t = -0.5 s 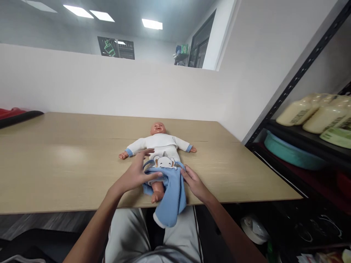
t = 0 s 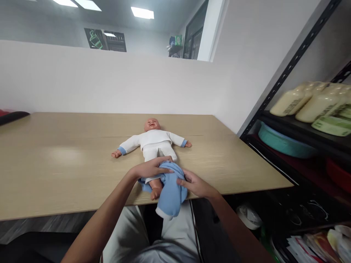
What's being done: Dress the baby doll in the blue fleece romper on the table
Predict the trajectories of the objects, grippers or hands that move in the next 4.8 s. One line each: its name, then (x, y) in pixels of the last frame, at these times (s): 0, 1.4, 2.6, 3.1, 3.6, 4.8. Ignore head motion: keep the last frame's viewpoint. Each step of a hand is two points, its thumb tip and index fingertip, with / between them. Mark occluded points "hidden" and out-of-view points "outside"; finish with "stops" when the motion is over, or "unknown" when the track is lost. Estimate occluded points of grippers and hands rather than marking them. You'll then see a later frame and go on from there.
blue fleece romper: (169, 186) (173, 179) (165, 172) (165, 167) (164, 161) (163, 160)
left hand: (173, 172)/(175, 167) (170, 181)/(171, 174) (163, 175)/(166, 161) (166, 173)/(166, 170) (167, 162)/(167, 159) (145, 156)/(144, 162)
right hand: (176, 181)/(170, 172) (178, 185)/(180, 177) (177, 176)/(175, 163) (175, 173)/(175, 166) (178, 152)/(175, 153) (167, 143)/(168, 146)

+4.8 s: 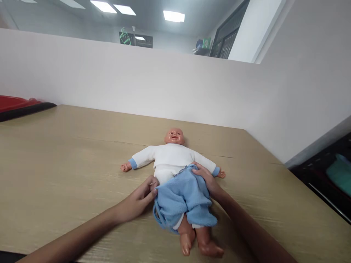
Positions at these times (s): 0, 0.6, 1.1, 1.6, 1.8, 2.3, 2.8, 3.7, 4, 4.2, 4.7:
blue fleece romper: (183, 197) (179, 193) (181, 198) (181, 199) (181, 203) (180, 194) (178, 190) (173, 178) stops
left hand: (160, 190)/(156, 195) (166, 187)/(167, 181) (168, 197)/(159, 196) (165, 186)/(160, 194) (168, 202)/(162, 202) (165, 182)/(163, 183) (162, 175)/(164, 172) (161, 157)/(159, 158) (161, 163)/(156, 164) (155, 161)/(154, 162) (157, 165)/(158, 164)
right hand: (191, 170)/(189, 170) (192, 173)/(192, 170) (186, 177)/(187, 180) (187, 176)/(186, 174) (182, 189)/(183, 185) (194, 166)/(193, 165) (191, 177)/(188, 177) (194, 166)/(192, 165) (193, 165)/(192, 165) (191, 170)/(193, 170) (193, 168)/(191, 166)

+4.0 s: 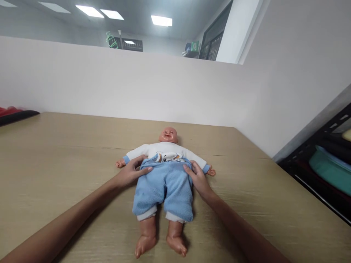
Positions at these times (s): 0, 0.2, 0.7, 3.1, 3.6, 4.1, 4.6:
blue fleece romper: (165, 181) (165, 183) (165, 181) (176, 186) (171, 186) (168, 189) (163, 189)
baby doll in white top: (167, 164) (167, 164) (166, 164) (171, 170) (160, 166) stops
left hand: (152, 167)/(148, 168) (146, 165)/(145, 166) (148, 169)/(150, 167) (152, 167)/(159, 161) (148, 165)/(150, 165) (149, 171)/(151, 171) (139, 170)/(141, 166)
right hand: (185, 166)/(185, 166) (183, 171)/(185, 171) (185, 169)/(183, 167) (193, 157)/(187, 159) (169, 152)/(166, 149) (141, 158)/(133, 155) (152, 157)/(141, 157)

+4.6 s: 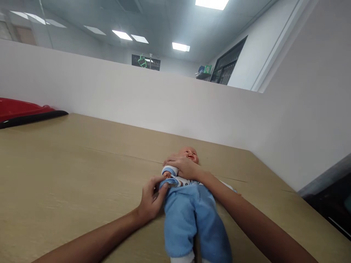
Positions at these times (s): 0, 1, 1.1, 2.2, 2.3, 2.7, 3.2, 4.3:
blue fleece romper: (192, 212) (184, 213) (184, 213) (184, 205) (184, 205) (189, 205) (188, 209) (187, 209)
left hand: (166, 186)/(168, 181) (167, 171)/(160, 174) (169, 175)/(160, 180) (162, 187)/(165, 183) (155, 185)/(159, 182) (152, 175)/(145, 175) (154, 176)/(147, 175) (216, 188)/(215, 186)
right hand: (174, 172)/(163, 171) (168, 164)/(167, 166) (170, 163)/(169, 165) unknown

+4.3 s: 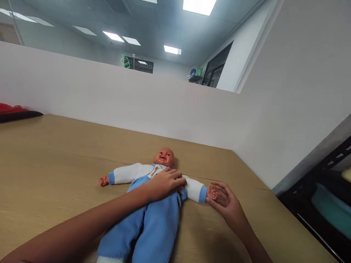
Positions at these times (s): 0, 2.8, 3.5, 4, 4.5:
blue fleece romper: (149, 212) (136, 211) (136, 208) (145, 206) (146, 206)
baby doll in white top: (157, 187) (147, 185) (145, 184) (148, 182) (150, 183)
left hand: (182, 188)/(182, 186) (159, 162)/(159, 161) (132, 174)/(130, 179) (134, 178)/(129, 175) (124, 187)/(125, 186)

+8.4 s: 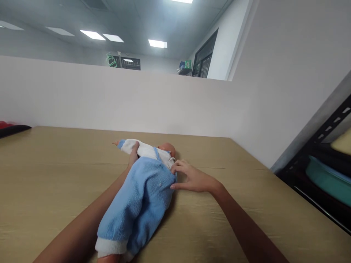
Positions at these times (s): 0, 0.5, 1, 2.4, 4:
blue fleece romper: (143, 199) (143, 198) (143, 198) (150, 199) hidden
right hand: (169, 189)/(171, 179) (171, 187)/(167, 177) (172, 180)/(168, 178) (180, 168)/(181, 164) unknown

